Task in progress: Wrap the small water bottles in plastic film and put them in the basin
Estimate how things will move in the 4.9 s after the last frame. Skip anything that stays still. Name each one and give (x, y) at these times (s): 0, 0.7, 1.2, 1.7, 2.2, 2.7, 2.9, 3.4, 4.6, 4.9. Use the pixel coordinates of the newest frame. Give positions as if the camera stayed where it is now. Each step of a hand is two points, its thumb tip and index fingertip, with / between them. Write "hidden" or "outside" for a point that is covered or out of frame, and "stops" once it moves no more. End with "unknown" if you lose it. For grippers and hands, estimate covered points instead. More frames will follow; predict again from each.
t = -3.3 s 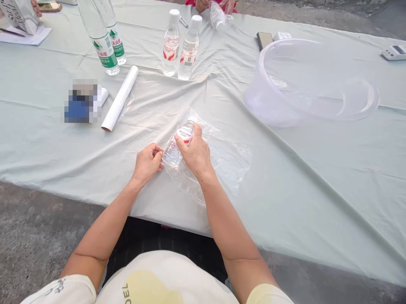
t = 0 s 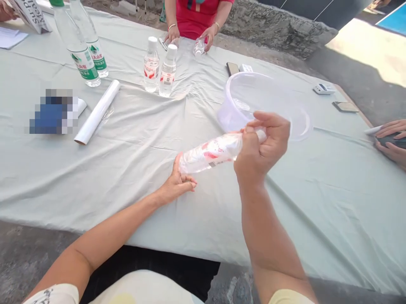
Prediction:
small red-label water bottle: (219, 150) (204, 83) stops
small red-label water bottle: (168, 72) (168, 72) (168, 72) (168, 72) (168, 72) (168, 72) (168, 72) (168, 72) (176, 157) (180, 191)
clear plastic film sheet: (220, 149) (204, 83) stops
clear plastic film sheet: hidden hidden (260, 108) (205, 170) (191, 169) (189, 174) (186, 174) (182, 179) stops
left hand: (197, 184)/(184, 151) (195, 177)/(197, 164) (195, 176)/(197, 165) (174, 165)/(186, 150) (174, 156)/(170, 156) (158, 150)/(153, 147) (157, 147)/(144, 130) (158, 197)/(164, 162) (158, 198)/(162, 154) (158, 197)/(161, 152)

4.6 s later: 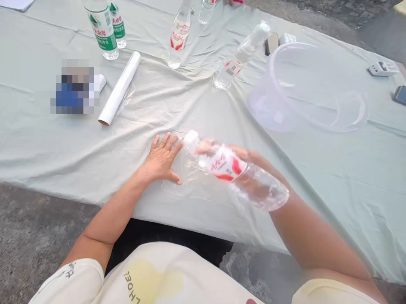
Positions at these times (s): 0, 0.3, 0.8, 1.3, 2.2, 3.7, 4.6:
small red-label water bottle: (207, 143) (210, 178) (189, 157) (192, 158) (204, 159) (263, 179) (270, 193)
clear plastic film sheet: (200, 165) (200, 165) (200, 165) (200, 165) (216, 169) (258, 180) (263, 191)
left hand: (181, 183)/(186, 139) (181, 182)/(187, 138) (177, 184)/(188, 144) (169, 179)/(163, 182) (206, 194)/(207, 194) (259, 219)/(271, 219) (256, 223)/(250, 198)

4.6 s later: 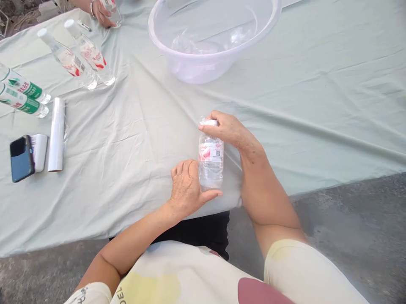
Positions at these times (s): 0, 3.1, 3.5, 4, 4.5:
small red-label water bottle: (211, 155) (123, 53) stops
clear plastic film sheet: (211, 155) (121, 53) stops
clear plastic film sheet: hidden (195, 24) (143, 150) (150, 159) (136, 157)
left hand: (220, 189)/(203, 168) (139, 141)/(145, 136) (131, 144)/(145, 140) (141, 152)/(143, 149) (127, 139)/(127, 137)
right hand: (199, 127)/(207, 129) outside (142, 175)/(139, 174) (290, 194)/(295, 176) (169, 130)/(172, 129)

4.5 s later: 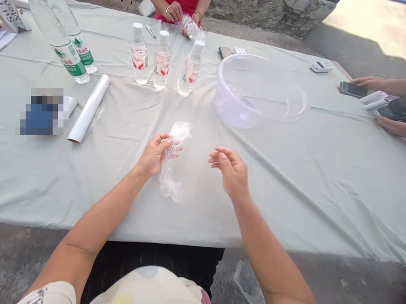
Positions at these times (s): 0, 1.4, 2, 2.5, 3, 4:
clear plastic film sheet: (173, 160) (191, 157) (194, 155) (190, 172) (205, 181) (198, 159)
left hand: (175, 142)/(171, 139) (170, 147)/(151, 158) (170, 138)/(158, 136) (153, 172)/(151, 164) (176, 182)/(178, 165) (170, 158)/(163, 137)
right hand: (221, 152)/(215, 150) (222, 134)/(222, 140) (240, 134)/(234, 142) (229, 156)/(229, 158) (236, 160)/(232, 160) (186, 171)/(187, 164)

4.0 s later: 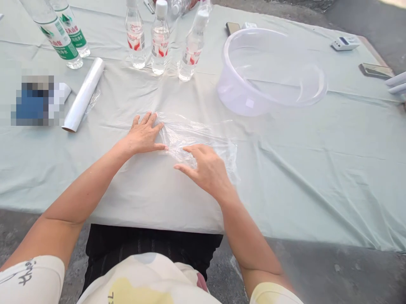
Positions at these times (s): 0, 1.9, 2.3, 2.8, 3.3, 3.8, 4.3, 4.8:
small red-label water bottle: (160, 39) hidden (169, 154) (168, 152) (168, 151) (174, 151) (195, 151) (216, 157)
clear plastic film sheet: (198, 148) (190, 154) (190, 154) (174, 155) (182, 160) (194, 160) (206, 157) (220, 160)
left hand: (168, 146)/(162, 125) (163, 161)/(163, 124) (159, 158)/(161, 124) (138, 124)/(137, 127) (154, 179)/(148, 186) (167, 181)/(169, 186) (215, 195)/(214, 187) (241, 223)/(241, 203)

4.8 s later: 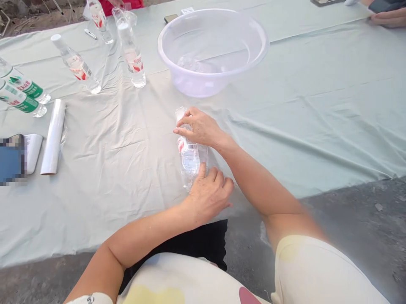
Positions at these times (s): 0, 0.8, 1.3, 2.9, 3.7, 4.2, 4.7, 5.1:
small red-label water bottle: (188, 150) (206, 157) (207, 164) (115, 33) stops
clear plastic film sheet: (192, 152) (206, 157) (212, 157) (115, 33) stops
clear plastic film sheet: hidden hidden hidden hidden outside (172, 83) (166, 157) (126, 155)
left hand: (231, 206)/(226, 186) (178, 173)/(179, 174) (170, 163)/(187, 172) (129, 149)/(129, 142) (125, 147)/(130, 145) (125, 149)/(144, 144) (131, 153)/(132, 158) (98, 166)/(90, 167)
right hand: (174, 130)/(178, 129) (206, 122)/(209, 119) (209, 125)/(200, 102) (153, 38)/(156, 32) outside unknown

